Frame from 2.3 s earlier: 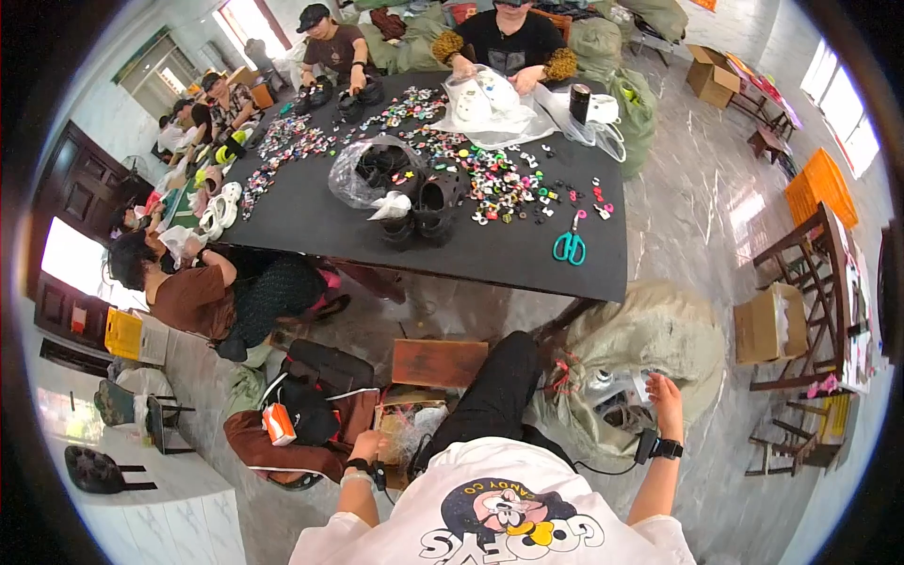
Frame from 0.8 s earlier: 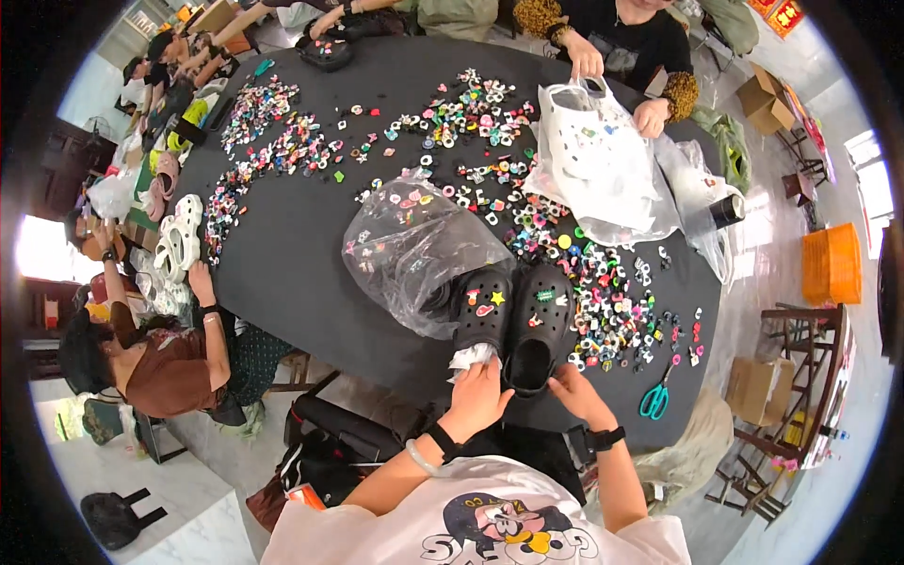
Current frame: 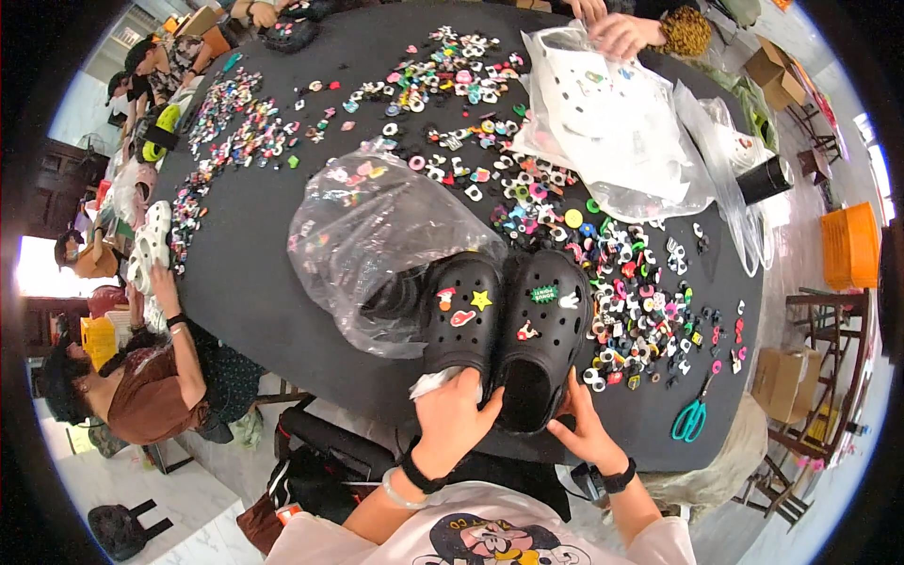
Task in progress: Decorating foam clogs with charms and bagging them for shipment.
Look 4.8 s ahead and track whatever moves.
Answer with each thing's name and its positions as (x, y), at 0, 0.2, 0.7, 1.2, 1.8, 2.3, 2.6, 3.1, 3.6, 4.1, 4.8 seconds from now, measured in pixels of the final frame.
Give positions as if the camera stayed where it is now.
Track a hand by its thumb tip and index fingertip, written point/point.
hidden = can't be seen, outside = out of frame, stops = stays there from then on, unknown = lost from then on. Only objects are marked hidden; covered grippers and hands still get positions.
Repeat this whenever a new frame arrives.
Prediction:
black clog with yellow star charm: (460, 322) (462, 319) (449, 384) (469, 399) (492, 414) stops
black clog with green charm: (542, 336) (538, 346) (514, 424) (535, 435) (571, 381) stops
pair of black clogs with many charms: (395, 282) (395, 282) (395, 282) (395, 282) (395, 282) (420, 224) (347, 283) (374, 524) (353, 511) (331, 346) (366, 309)
clear plastic bag: (381, 247) (381, 247) (381, 247) (381, 247) (381, 247) (385, 228) (357, 293) (391, 482) (565, 383) (632, 451) (492, 528)
thin plastic tie string: hidden hidden hidden hidden hidden hidden hidden hidden (334, 539) (326, 399) (359, 373)
left hand: (499, 390)/(475, 382) (490, 394)/(468, 387) (468, 446)/(444, 437) (495, 440)/(476, 428) (465, 356)/(457, 327) (404, 216)/(398, 178) (300, 268)/(300, 277) (338, 554)/(326, 542) (309, 559)/(305, 551) (322, 436)/(298, 426) (462, 516)/(466, 480)
right hand: (546, 426)/(574, 367) (535, 441)/(568, 376) (499, 488)/(536, 439) (517, 475)/(562, 433) (575, 421)/(604, 385) (598, 455)/(633, 425) (565, 490)/(579, 459) (410, 501)/(391, 444) (568, 508)/(542, 486) (611, 462)/(572, 453) (505, 517)/(482, 516)

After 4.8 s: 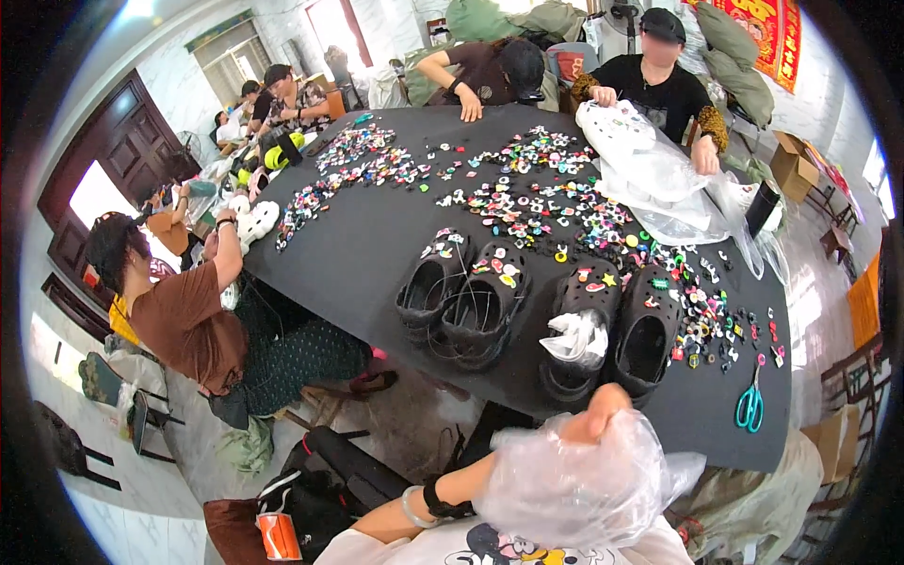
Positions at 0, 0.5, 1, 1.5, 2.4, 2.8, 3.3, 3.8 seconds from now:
clear plastic bag: (579, 480) (483, 430) (475, 419) (379, 270) (437, 276) (431, 282) (422, 290) (422, 290)
teal-handled scissors: (750, 401) (750, 401) (750, 401) (750, 401) (750, 401) (750, 401) (752, 400) (595, 436)
thin plastic tie string: (470, 304) (470, 304) (470, 304) (470, 304) (470, 304) (474, 298) (425, 268) (409, 342)
left hand: (535, 487)/(553, 421) (473, 447)/(483, 417) (479, 465)/(473, 414) (371, 288)/(379, 268) (438, 295)/(442, 281) (463, 301)/(462, 270) (413, 270)/(408, 276) (410, 351)/(414, 353)
right hand: (604, 435)/(570, 462) (502, 458)/(474, 441) (493, 456)/(489, 446) (517, 464)/(518, 409) (605, 465)/(604, 441) (759, 418)/(773, 403) (752, 409)/(767, 396) (606, 458)/(581, 413)

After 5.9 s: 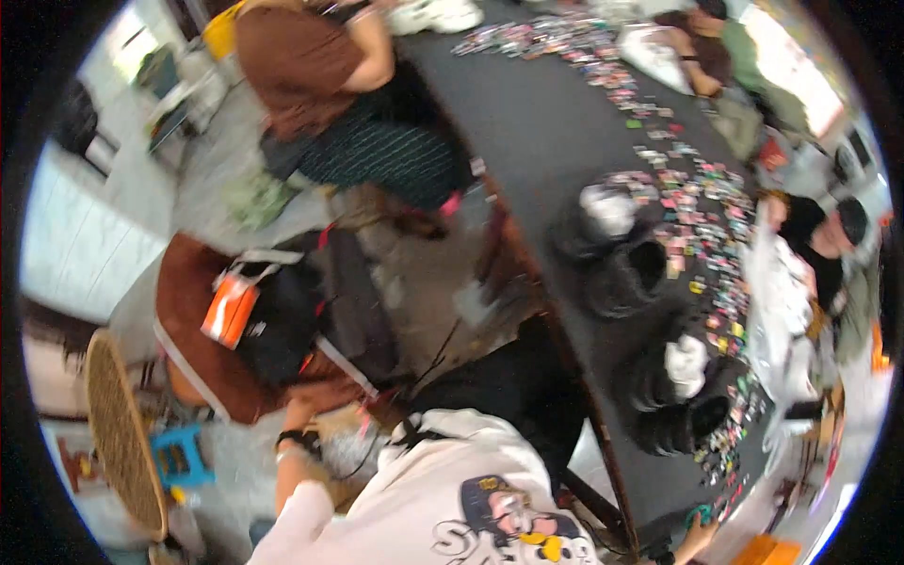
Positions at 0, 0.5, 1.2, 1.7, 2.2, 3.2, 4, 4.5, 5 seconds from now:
black clog with yellow star charm: (678, 370) (678, 370) (678, 370) (678, 370) (678, 370) (666, 307) (664, 279) (664, 279) (668, 295)
black clog with green charm: (686, 421) (686, 421) (686, 421) (686, 421) (686, 421) (660, 381) (650, 337) (641, 338) (631, 335)
pair of black clogs with many charms: (610, 249) (610, 249) (613, 232) (572, 165) (519, 118) (536, 114) stops
clear plastic bag: (607, 209) (607, 209) (580, 145) (561, 109) (543, 96) (508, 75) stops
left hand: (319, 414)/(313, 403) (579, 249)/(585, 219) (599, 229)/(611, 203) (539, 137)/(555, 129) (499, 91)/(506, 74) (592, 321)/(640, 235) (599, 261)/(628, 222) (591, 337)/(621, 306) (591, 350)/(582, 312)
right hand: (700, 511)/(716, 515) (672, 527)/(691, 523) (666, 507)/(686, 501) (659, 494)/(677, 487) (662, 487)/(677, 482) (586, 421)/(651, 417) (561, 392)/(623, 355) (715, 345)/(714, 320) (694, 319)/(689, 302)

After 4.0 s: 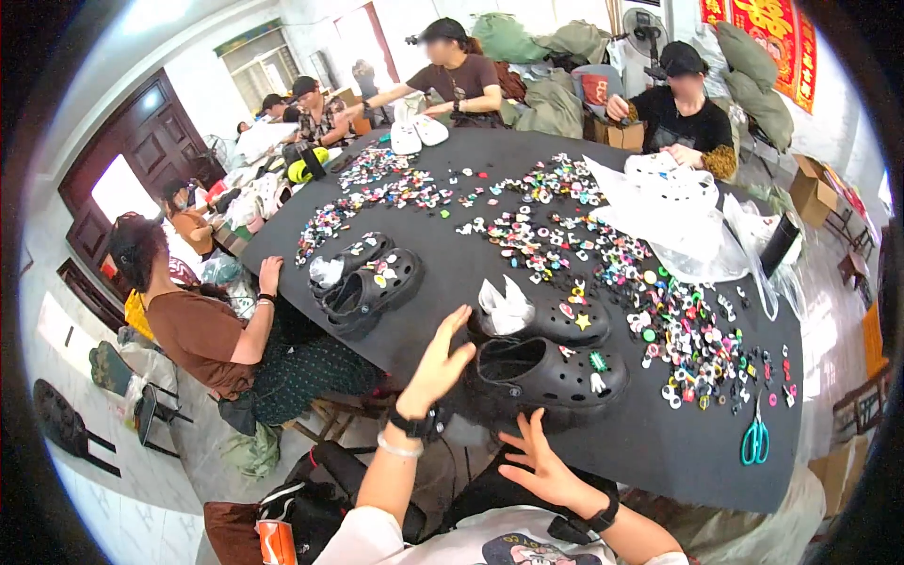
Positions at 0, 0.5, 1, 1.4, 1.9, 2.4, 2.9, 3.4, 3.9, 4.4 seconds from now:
black clog with yellow star charm: (540, 318) (540, 318) (553, 324) (564, 386) (589, 397) stops
black clog with green charm: (547, 379) (543, 384) (538, 386) (498, 372) (521, 380) (517, 382) (517, 389) stops
GOAL lettering charm: hidden hidden hidden hidden hidden (652, 357) (664, 373) (659, 398) (637, 418) (586, 385)
left hand: (470, 355)/(467, 309) (513, 410)/(506, 376) (515, 421)/(492, 398) (476, 370)/(470, 346) (486, 380)/(488, 355) (473, 375)/(481, 361) (478, 379)/(485, 364) (471, 377)/(477, 363) (476, 378)/(482, 363) (482, 381)/(488, 365)
right hand: (504, 470)/(544, 404) (603, 336)/(589, 316) (593, 317)/(587, 303) (581, 430)/(602, 398) (613, 444)/(626, 407) (658, 369)/(660, 349) (670, 381)/(671, 364) (669, 410)/(665, 392) (643, 422)/(642, 406) (593, 393)/(592, 380)

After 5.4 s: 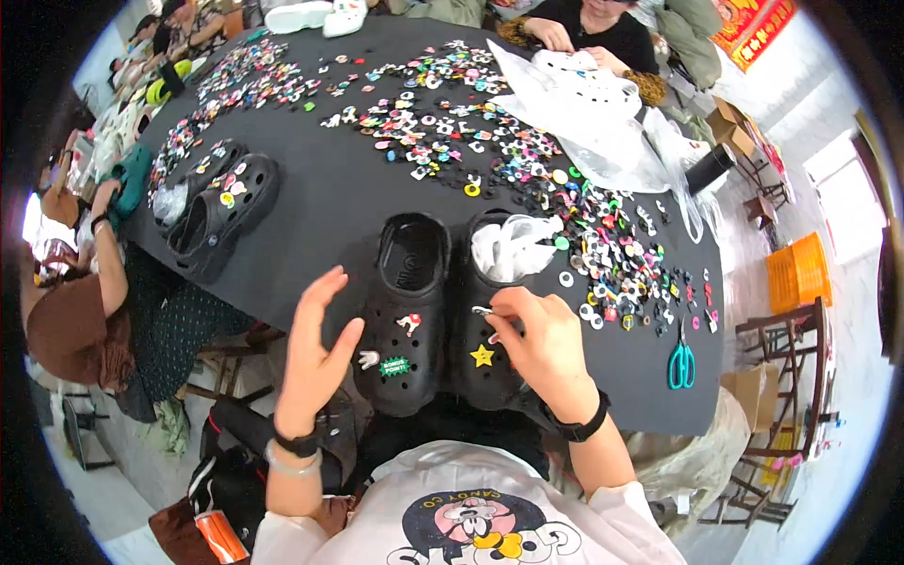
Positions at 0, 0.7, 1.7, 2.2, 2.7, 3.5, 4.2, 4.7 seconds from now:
black clog with yellow star charm: (494, 314) (492, 323) (479, 325) (484, 322) (485, 320) (477, 317) (484, 316) (497, 313)
GOAL lettering charm: (483, 311) (483, 311) (487, 312) (468, 318) (471, 317) (450, 312) (469, 318) (493, 309)
left hand: (358, 324)/(344, 279) (460, 318)/(464, 284) (459, 311)/(466, 301) (462, 316)/(447, 292) (464, 320)/(446, 287) (442, 313)/(434, 289) (468, 324)/(446, 297) (462, 332)/(497, 276)
right hand: (497, 318)/(502, 308) (483, 315)/(495, 301) (487, 323)/(501, 281) (593, 372)/(615, 348) (577, 380)/(587, 369) (577, 377)/(583, 371) (573, 383)/(577, 380) (607, 371)/(612, 351)

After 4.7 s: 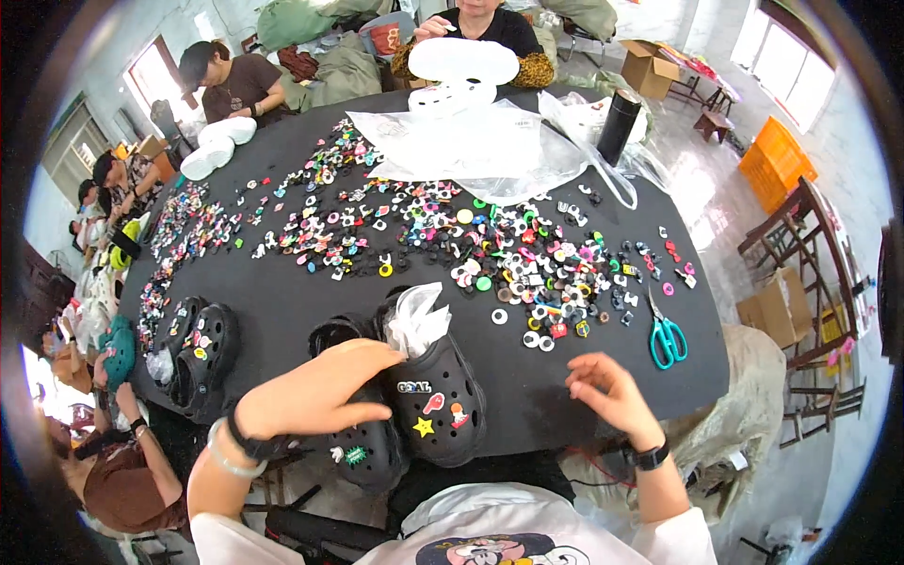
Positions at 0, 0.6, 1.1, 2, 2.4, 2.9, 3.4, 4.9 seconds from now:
small white charm: hidden hidden (554, 271) (579, 307) hidden hidden hidden hidden
small pink charm: hidden hidden hidden hidden hidden (545, 286) (593, 255) (569, 265)
left hand: (388, 416)/(402, 358) (407, 494)/(332, 425) (403, 460)/(334, 405) (401, 461)/(333, 403) unknown
right hand: (574, 388)/(572, 366) (534, 271)/(527, 250) (544, 277)/(542, 264) (594, 316)/(588, 303) (587, 285)/(588, 264) (547, 307)/(543, 277) (595, 272)/(594, 246) (579, 264)/(570, 269)

